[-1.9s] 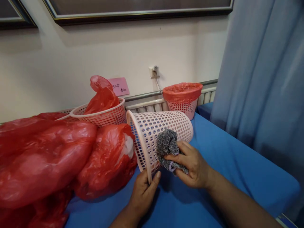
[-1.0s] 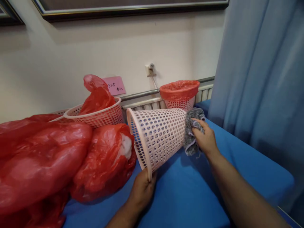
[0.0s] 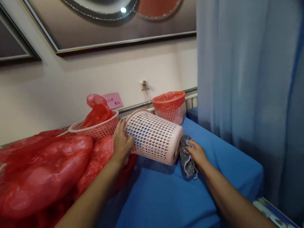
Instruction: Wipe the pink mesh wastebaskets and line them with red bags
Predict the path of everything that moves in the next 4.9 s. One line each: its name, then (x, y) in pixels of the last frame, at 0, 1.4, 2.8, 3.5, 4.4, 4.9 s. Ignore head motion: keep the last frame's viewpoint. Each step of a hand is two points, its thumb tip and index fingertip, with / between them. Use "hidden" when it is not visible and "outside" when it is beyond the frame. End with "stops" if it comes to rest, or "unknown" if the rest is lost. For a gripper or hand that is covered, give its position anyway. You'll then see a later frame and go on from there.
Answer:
empty pink mesh wastebasket: (153, 136) (147, 134) stops
grey cleaning cloth: hidden (178, 144) (178, 150) (175, 150) (175, 150) (177, 148)
left hand: (133, 135)/(130, 121) (151, 132)/(153, 126) stops

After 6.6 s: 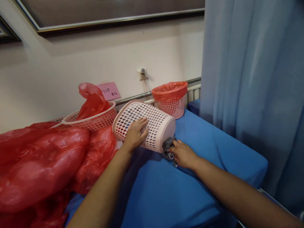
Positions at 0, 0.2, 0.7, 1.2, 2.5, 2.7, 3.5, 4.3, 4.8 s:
grey cleaning cloth: (170, 150) (176, 143) (176, 137) (175, 139) (172, 137) (174, 143) (175, 125) (168, 147) (178, 141)
left hand: (148, 128)/(150, 121) (148, 129)/(149, 121) (148, 129)/(149, 122) (148, 128)/(150, 121) (147, 130)/(149, 122) (147, 130)/(149, 122) (148, 130)/(149, 122) (147, 131)/(148, 122) (130, 120)/(122, 112)
right hand: (175, 155)/(168, 153) (178, 143)/(174, 136) (175, 139)/(173, 128) (175, 140)/(172, 131) (176, 142)/(169, 133) (177, 145)/(172, 139) (176, 134)/(173, 123) (175, 151)/(167, 150) (178, 140)/(175, 133)

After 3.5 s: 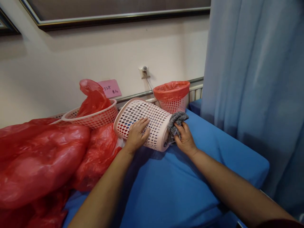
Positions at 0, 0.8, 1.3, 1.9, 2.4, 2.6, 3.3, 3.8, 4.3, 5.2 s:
empty pink mesh wastebasket: (145, 125) (146, 125) (147, 122) (159, 120) (154, 127) (156, 131) (154, 129) (152, 128) (151, 128) (148, 129)
grey cleaning cloth: (176, 124) (169, 146) (179, 141) (188, 137) (186, 135) (184, 134) (149, 156) (155, 148) (155, 149) (165, 137)
left hand: (149, 129)/(150, 121) (149, 130)/(150, 121) (131, 118)/(124, 109) (144, 120)/(147, 117) (155, 156)/(154, 158) (154, 158)/(155, 159) (142, 156)/(145, 155) (143, 157)/(144, 155) (144, 157)/(146, 157) (138, 155)/(139, 157)
right hand: (177, 134)/(174, 122) (176, 151)/(168, 150) (179, 139)/(176, 133) (187, 132)/(185, 126) unknown

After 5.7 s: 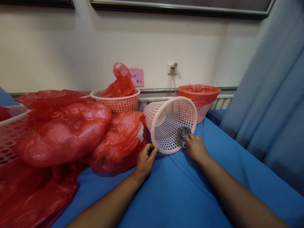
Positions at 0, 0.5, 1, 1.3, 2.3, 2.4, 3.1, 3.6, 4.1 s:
grey cleaning cloth: (183, 136) (182, 137) (183, 136) (169, 146) (166, 149) (173, 143) (183, 135) stops
right hand: (188, 146)/(180, 140) (187, 148)/(179, 141) (188, 147)/(180, 140) (179, 156)/(170, 148) (176, 159)/(166, 150) (182, 153)/(173, 144) (189, 145)/(182, 139) stops

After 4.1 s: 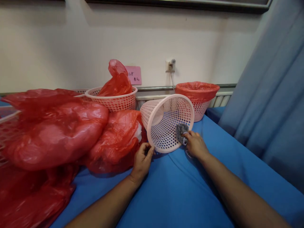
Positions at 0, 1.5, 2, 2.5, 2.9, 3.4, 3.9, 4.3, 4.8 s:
grey cleaning cloth: (182, 134) (181, 135) (173, 143) (169, 147) (170, 146) (193, 125) (197, 130) (174, 121) (187, 133)
left hand: (155, 147)/(154, 150) (158, 150)/(157, 153) (160, 152)/(161, 153) (162, 153)/(162, 154) (163, 154)/(162, 154) (157, 150)/(156, 155) (158, 150)/(159, 154) (161, 153)/(163, 153) (159, 152)/(162, 151)
right hand: (187, 144)/(179, 138) (187, 146)/(179, 139) (181, 151)/(173, 144) (180, 156)/(168, 149) (179, 155)/(170, 148) (199, 136)/(193, 128) (198, 133)/(196, 126) (175, 122)/(173, 115) (195, 139)/(188, 135)

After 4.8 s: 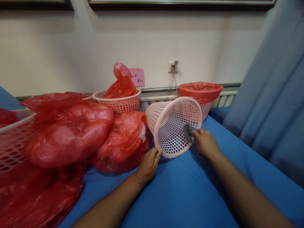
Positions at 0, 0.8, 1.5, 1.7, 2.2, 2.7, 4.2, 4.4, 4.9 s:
empty pink mesh wastebasket: (174, 125) (172, 127) (171, 128) (170, 126) (171, 127) (172, 127) (172, 124) (169, 130) (169, 126)
grey cleaning cloth: (190, 134) (145, 153) (197, 145) (188, 150) (173, 109) (182, 153) (139, 141) (181, 99) (178, 170)
right hand: (198, 139)/(191, 135) (163, 161)/(151, 159) (197, 137)/(200, 132) (188, 153)/(188, 147) (179, 128)/(171, 112) (191, 156)/(185, 155) (154, 151)/(145, 148) (184, 112)/(181, 99) (178, 161)/(173, 152)

